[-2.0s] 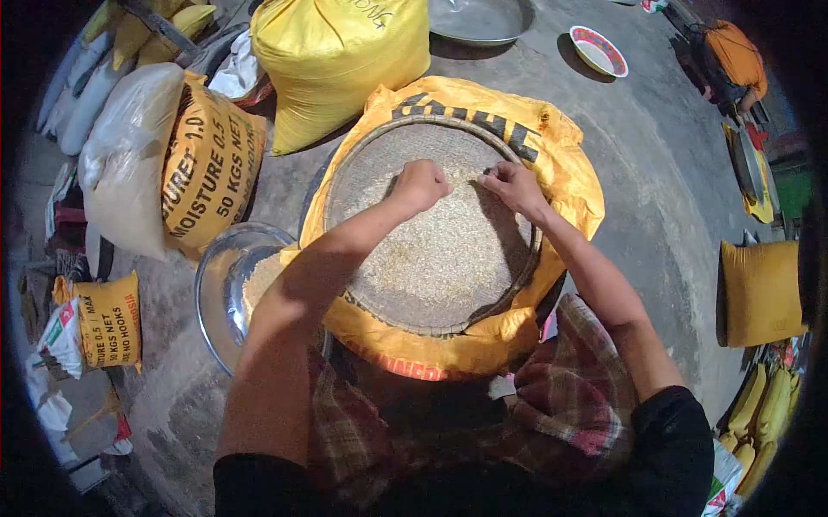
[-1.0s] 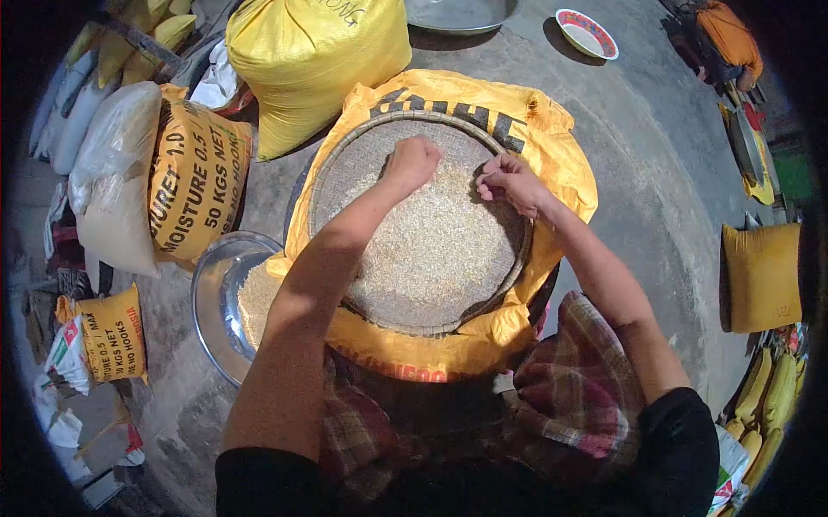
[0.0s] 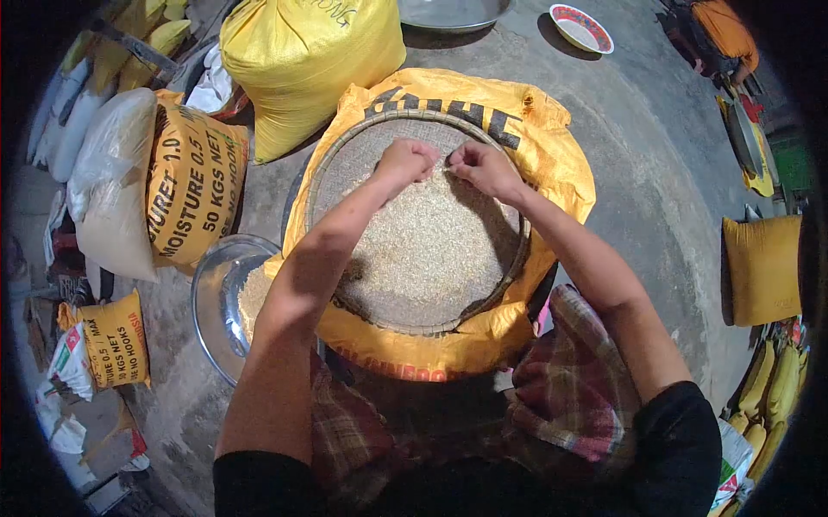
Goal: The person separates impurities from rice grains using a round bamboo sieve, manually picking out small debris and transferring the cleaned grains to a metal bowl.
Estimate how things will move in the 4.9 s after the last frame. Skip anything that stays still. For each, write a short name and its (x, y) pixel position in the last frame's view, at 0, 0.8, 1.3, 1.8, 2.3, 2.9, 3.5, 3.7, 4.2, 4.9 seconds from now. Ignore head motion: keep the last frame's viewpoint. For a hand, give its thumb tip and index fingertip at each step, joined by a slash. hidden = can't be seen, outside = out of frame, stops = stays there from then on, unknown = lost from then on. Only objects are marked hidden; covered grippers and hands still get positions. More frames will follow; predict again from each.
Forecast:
left hand: (440, 160)/(436, 165) (433, 152)/(437, 158) (447, 163)/(437, 165) (431, 172)/(425, 171) (405, 149)/(412, 153) (401, 161)/(399, 163) (353, 169)/(357, 169) (371, 186)/(365, 183) (374, 176)/(368, 177) (371, 188)/(366, 189)
right hand: (454, 168)/(457, 165) (464, 174)/(469, 170) (480, 165)/(480, 170) (454, 171)/(457, 166) (438, 175)/(439, 167) (444, 163)/(443, 164) (418, 164)/(423, 164) (424, 161)/(427, 159) (383, 173)/(385, 166) (379, 184)/(381, 176)

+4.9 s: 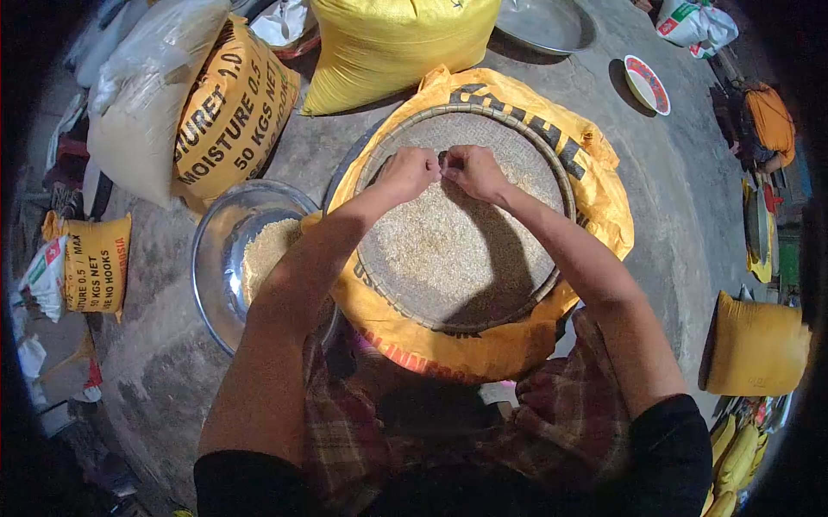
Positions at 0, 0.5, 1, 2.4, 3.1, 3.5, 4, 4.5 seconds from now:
left hand: (435, 173)/(429, 172) (412, 208)/(411, 203) (404, 206)/(407, 206) (416, 241)/(405, 239) (405, 267)/(395, 259) (430, 242)/(426, 238) (470, 182)/(462, 180) (492, 167)/(482, 163)
right hand: (446, 171)/(449, 165) (450, 192)/(452, 190) (420, 236)/(420, 227) (442, 237)/(449, 234) (467, 243)/(466, 239) (522, 204)/(524, 203) (518, 179)/(531, 178) (549, 198)/(554, 200)

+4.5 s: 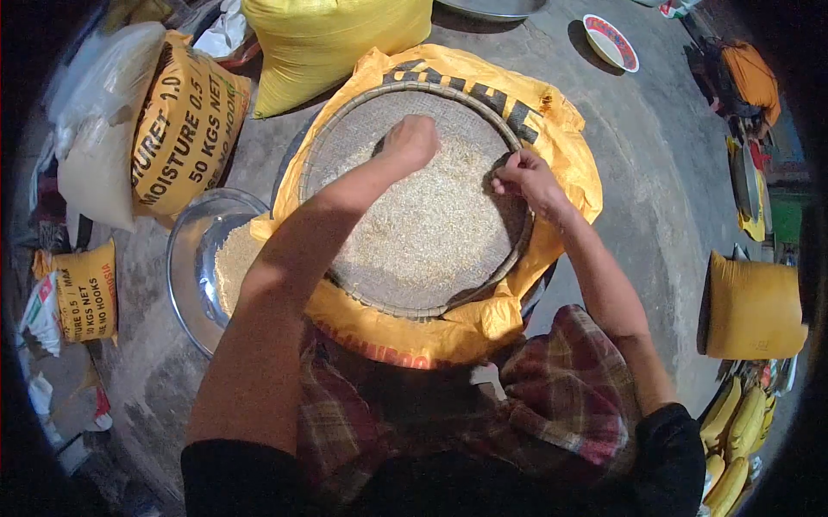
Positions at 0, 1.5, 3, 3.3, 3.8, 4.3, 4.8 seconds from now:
left hand: (436, 142)/(426, 140) (247, 269)/(247, 268) (346, 250)/(341, 248) (344, 239)/(338, 244) (341, 256)/(333, 255) (345, 253)/(342, 250) (348, 253)/(346, 252)
right hand: (499, 167)/(504, 168) (452, 210)/(464, 212) (366, 237)/(354, 225) (369, 232)/(361, 219) (372, 253)/(359, 242) (368, 226)/(352, 215) (385, 266)/(370, 259)

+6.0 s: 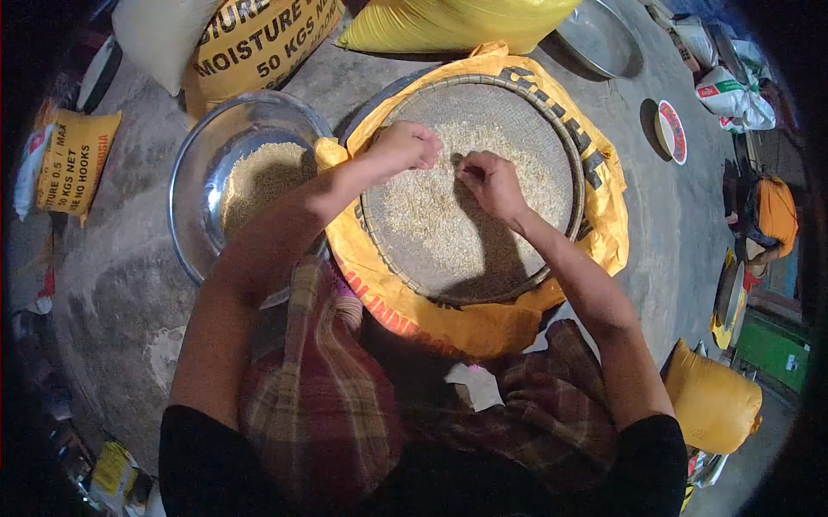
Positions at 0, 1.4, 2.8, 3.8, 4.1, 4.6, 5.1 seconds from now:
round bamboo sieve with rice: (471, 190) (471, 190) (471, 190) (478, 188) (483, 198) (492, 201) (481, 210)
left hand: (436, 152)/(437, 153) (453, 205)/(438, 198) (366, 212)/(373, 198) (374, 189)/(361, 186) (375, 179)/(374, 188) (373, 176)/(380, 172) (354, 206)/(365, 177)
right hand: (467, 173)/(465, 167) (517, 156)/(527, 156) (569, 234)/(583, 224) (585, 205)/(587, 209) (595, 202)/(600, 204) (607, 210)/(604, 222) (600, 227)/(593, 236)

